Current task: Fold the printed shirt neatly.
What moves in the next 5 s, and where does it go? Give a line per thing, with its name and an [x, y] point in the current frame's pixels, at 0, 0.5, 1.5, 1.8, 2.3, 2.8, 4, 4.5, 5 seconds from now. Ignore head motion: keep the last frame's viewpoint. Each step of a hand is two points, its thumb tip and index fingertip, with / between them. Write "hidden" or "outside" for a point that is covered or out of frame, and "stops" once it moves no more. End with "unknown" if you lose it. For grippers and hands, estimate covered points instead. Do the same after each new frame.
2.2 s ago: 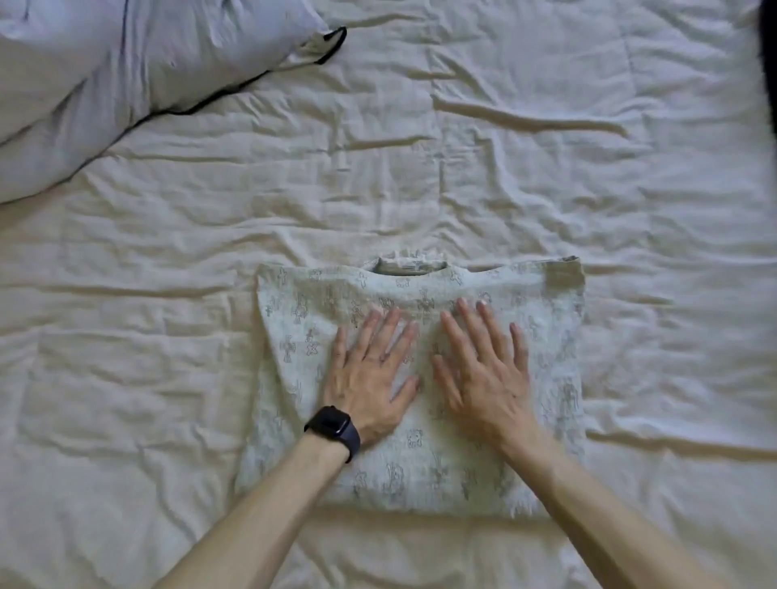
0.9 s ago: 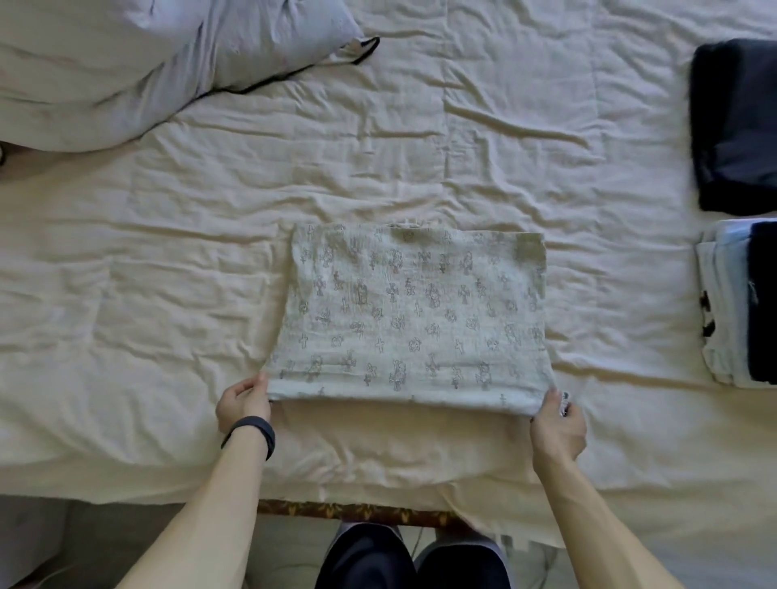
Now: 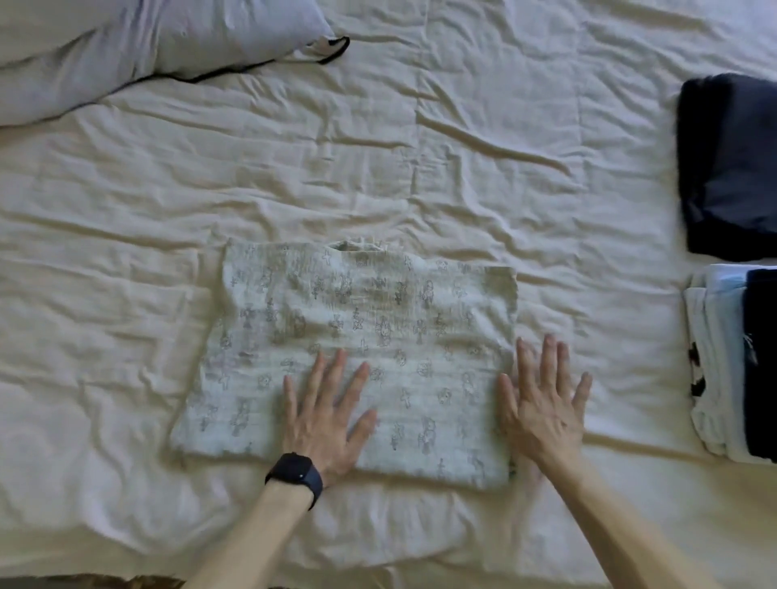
pale green printed shirt: [358, 358] [358, 358] [339, 342] [356, 351] [325, 344] [282, 360] [297, 352] [425, 442] [424, 446]
left hand: [377, 413]/[364, 365] [484, 479]/[495, 400] [417, 397]/[430, 382] [481, 442]/[487, 415] [386, 428]/[399, 405] [197, 441]/[201, 436] [256, 346]/[226, 361] [347, 399]/[291, 395] [389, 331]/[377, 326]
right hand: [505, 377]/[526, 339] [545, 382]/[543, 341] [489, 301]/[483, 327] [480, 298]/[486, 309] [458, 275]/[469, 258] [244, 269]/[262, 242] [349, 411]/[364, 414] [524, 445]/[522, 443] [553, 453]/[530, 463]

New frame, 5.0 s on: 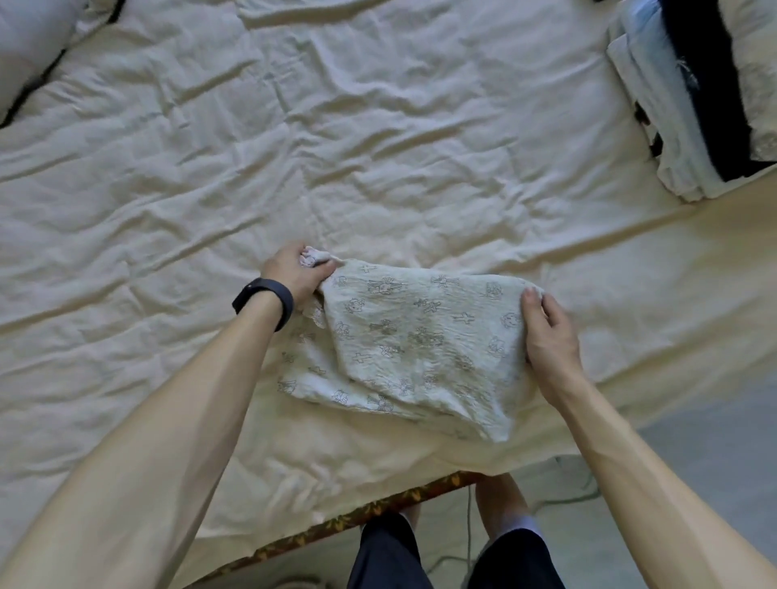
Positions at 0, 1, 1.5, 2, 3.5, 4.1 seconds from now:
pale green printed shirt: [415, 342] [375, 300] [375, 300] [375, 300] [325, 311] [324, 306]
left hand: [334, 261]/[321, 263] [349, 298]/[327, 256] [348, 294]/[326, 250] [474, 333]/[434, 307] [285, 391]/[286, 374] [263, 369]/[277, 375]
right hand: [527, 287]/[513, 307] [428, 272]/[439, 226] [422, 318]/[434, 259] [475, 264]/[484, 231] [234, 252]/[265, 241] [260, 231]/[292, 242]

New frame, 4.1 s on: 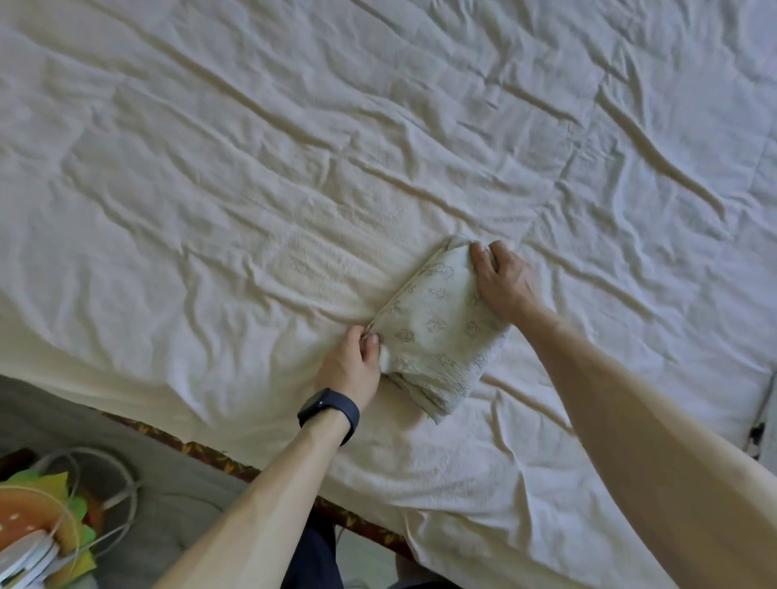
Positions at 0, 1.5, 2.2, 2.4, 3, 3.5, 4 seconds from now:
pale green printed shirt: [439, 325] [440, 330] [488, 372] [559, 369] hidden hidden outside
left hand: [370, 331]/[372, 344] [403, 344]/[383, 357] [450, 342]/[434, 313] [523, 327]/[519, 294] unknown
right hand: [478, 241]/[486, 270] [477, 291]/[477, 280] [560, 383]/[575, 349] [648, 399]/[668, 361] unknown

